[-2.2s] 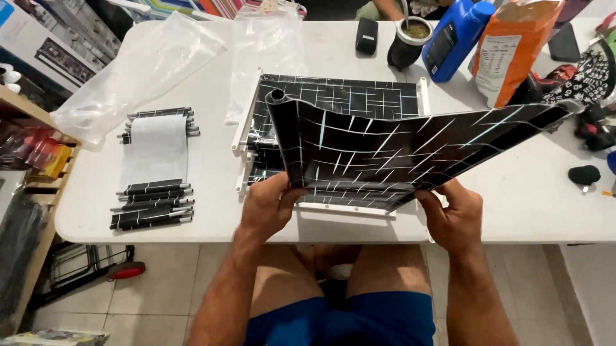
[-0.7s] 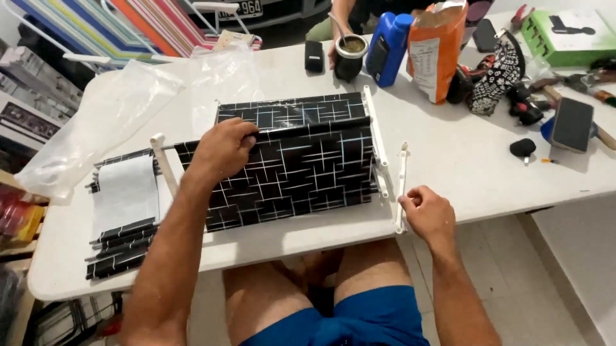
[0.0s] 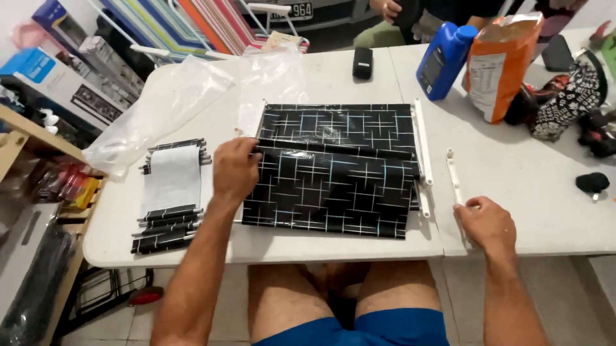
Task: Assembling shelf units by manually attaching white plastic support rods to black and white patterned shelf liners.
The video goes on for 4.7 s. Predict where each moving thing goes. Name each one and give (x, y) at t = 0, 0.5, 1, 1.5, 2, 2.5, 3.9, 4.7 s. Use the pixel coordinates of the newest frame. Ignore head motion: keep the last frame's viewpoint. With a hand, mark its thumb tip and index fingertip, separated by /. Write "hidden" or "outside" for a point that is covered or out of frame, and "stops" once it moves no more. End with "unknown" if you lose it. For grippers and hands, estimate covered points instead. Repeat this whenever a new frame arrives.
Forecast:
black patterned shelf panel: (329, 190) (329, 191) (362, 130) (339, 167) (339, 170) (341, 170) (376, 157) (318, 197)
left hand: (260, 151)/(259, 140) (300, 157)/(302, 151) (264, 191)/(262, 184) (277, 208)/(275, 203) (276, 211)/(273, 204) (277, 210)/(275, 203) (254, 162)/(258, 148) (306, 156)/(307, 144)
right hand: (456, 202)/(468, 203) (416, 268)/(421, 275) (402, 216)/(404, 200) (384, 202)/(392, 198) (385, 202)/(394, 201) (382, 202)/(392, 204) (377, 234)/(380, 221) (448, 202)/(457, 198)

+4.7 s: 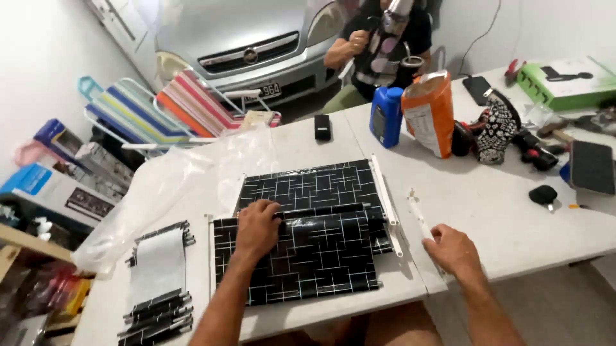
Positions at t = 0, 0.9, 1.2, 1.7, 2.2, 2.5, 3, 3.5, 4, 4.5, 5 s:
black patterned shelf panel: (300, 256) (280, 259) (272, 261) (267, 266) (262, 273) (257, 278) (276, 273) (272, 265) (279, 270) (278, 275) (272, 280)
white plastic support rod: (426, 232) (403, 209) (409, 226) (369, 252) (370, 280) (372, 272) (375, 269) (358, 251) (360, 249) (362, 254) (357, 254)
left hand: (282, 218)/(282, 207) (328, 210)/(328, 205) (323, 213)/(321, 209) (316, 220)/(316, 220) (309, 222)/(312, 227) (309, 225)/(316, 230) (320, 213)/(326, 219) (344, 264)/(344, 266) (367, 296)/(368, 286) (365, 297)/(368, 298) (361, 300)/(369, 294)
right hand: (422, 238)/(432, 233) (404, 238)/(412, 211) (409, 237)/(414, 237) (371, 231)/(365, 203) (372, 245)/(365, 211) (371, 246)/(370, 209) (365, 246)/(371, 203) (367, 286)/(359, 277) (375, 277)/(365, 270) stops

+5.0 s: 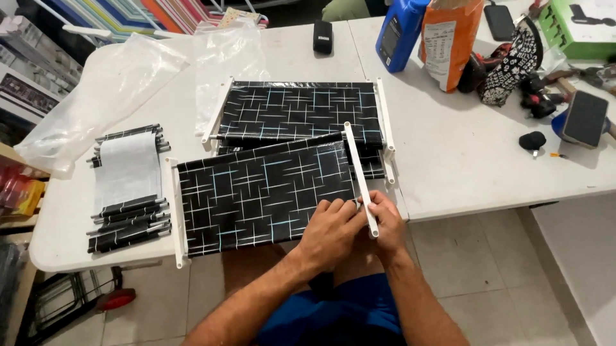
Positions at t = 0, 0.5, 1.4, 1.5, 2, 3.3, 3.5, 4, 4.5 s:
black patterned shelf panel: (265, 197) (267, 194) (268, 196) (269, 194) (293, 210) (335, 204) (340, 202) (370, 130) (335, 126)
white plastic support rod: (361, 179) (362, 180) (363, 178) (364, 177) (385, 188) (458, 186) (467, 178) (469, 41) (370, 49)
left hand: (358, 223)/(365, 218) (359, 222)/(364, 215) (361, 229)/(361, 227) (366, 229)/(361, 232) (217, 226)/(193, 217) (217, 222)/(233, 247) (227, 233)/(245, 248) (299, 237)/(302, 228) (271, 186)/(267, 166)
right hand: (369, 205)/(358, 200) (369, 203)/(359, 198) (370, 205)/(362, 200) (370, 207)/(362, 204) (388, 214)/(383, 215) (440, 236)/(438, 227) (453, 229)/(456, 210) (391, 195)/(395, 172) (391, 159)/(384, 151)

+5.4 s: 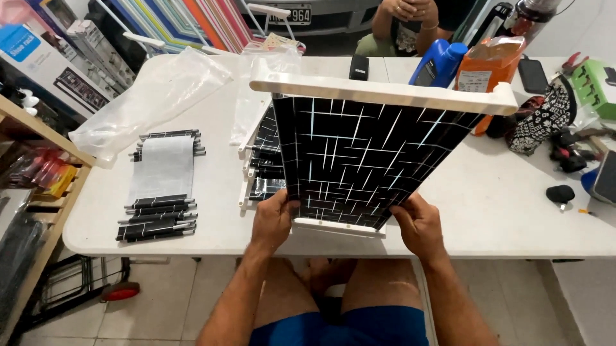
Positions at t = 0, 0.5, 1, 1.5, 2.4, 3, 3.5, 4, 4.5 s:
black patterned shelf panel: (361, 159) (359, 156) (360, 160) (359, 161) (358, 163) (361, 166) (357, 177) (334, 155) (410, 185)
white plastic support rod: (383, 93) (379, 89) (385, 103) (391, 109) (382, 107) (389, 113) (388, 128) (348, 49) (446, 85)
left hand: (302, 198)/(298, 206) (301, 199)/(297, 205) (300, 201)/(295, 205) (300, 202)/(294, 208) (299, 209)/(292, 215) (299, 215)/(294, 217) (298, 218)/(293, 223) (282, 232)/(284, 234) (262, 247)/(272, 238)
right hand: (392, 205)/(393, 204) (388, 205)/(390, 205) (389, 210)/(391, 208) (388, 209)/(388, 208) (379, 215)/(384, 216) (374, 223)/(381, 226) (375, 228)/(381, 229) (371, 246)/(365, 244) (419, 275)/(419, 262)

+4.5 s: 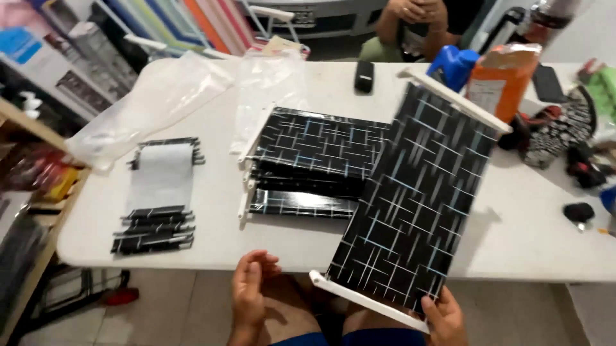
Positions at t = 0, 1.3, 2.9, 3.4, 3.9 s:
black patterned shelf panel: (414, 202) (163, 118) (515, 214) (464, 204) (464, 204)
white plastic support rod: (454, 99) hidden (488, 130) (453, 118) (453, 118)
stack of assembled black shelves: (318, 163) (318, 163) (330, 191) (326, 192) (331, 188)
left hand: (256, 267)/(268, 257) (162, 234)/(154, 226) (302, 226)/(298, 232) (293, 232)/(283, 250) (296, 234)/(288, 244)
right hand: (422, 298)/(422, 284) (412, 268)/(418, 257) (532, 293)/(554, 306) (443, 232)/(456, 224) (428, 200)/(432, 188)

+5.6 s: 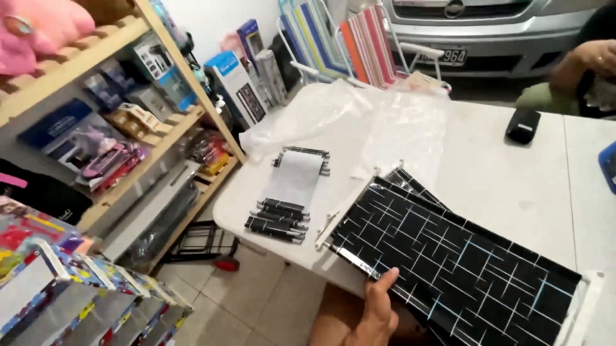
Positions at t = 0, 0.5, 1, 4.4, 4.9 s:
stack of assembled black shelves: (452, 269) (435, 197) (394, 101) (389, 117) (389, 117)
left hand: (392, 263)/(384, 269) (384, 201)/(376, 188) (373, 108)/(365, 127) unknown

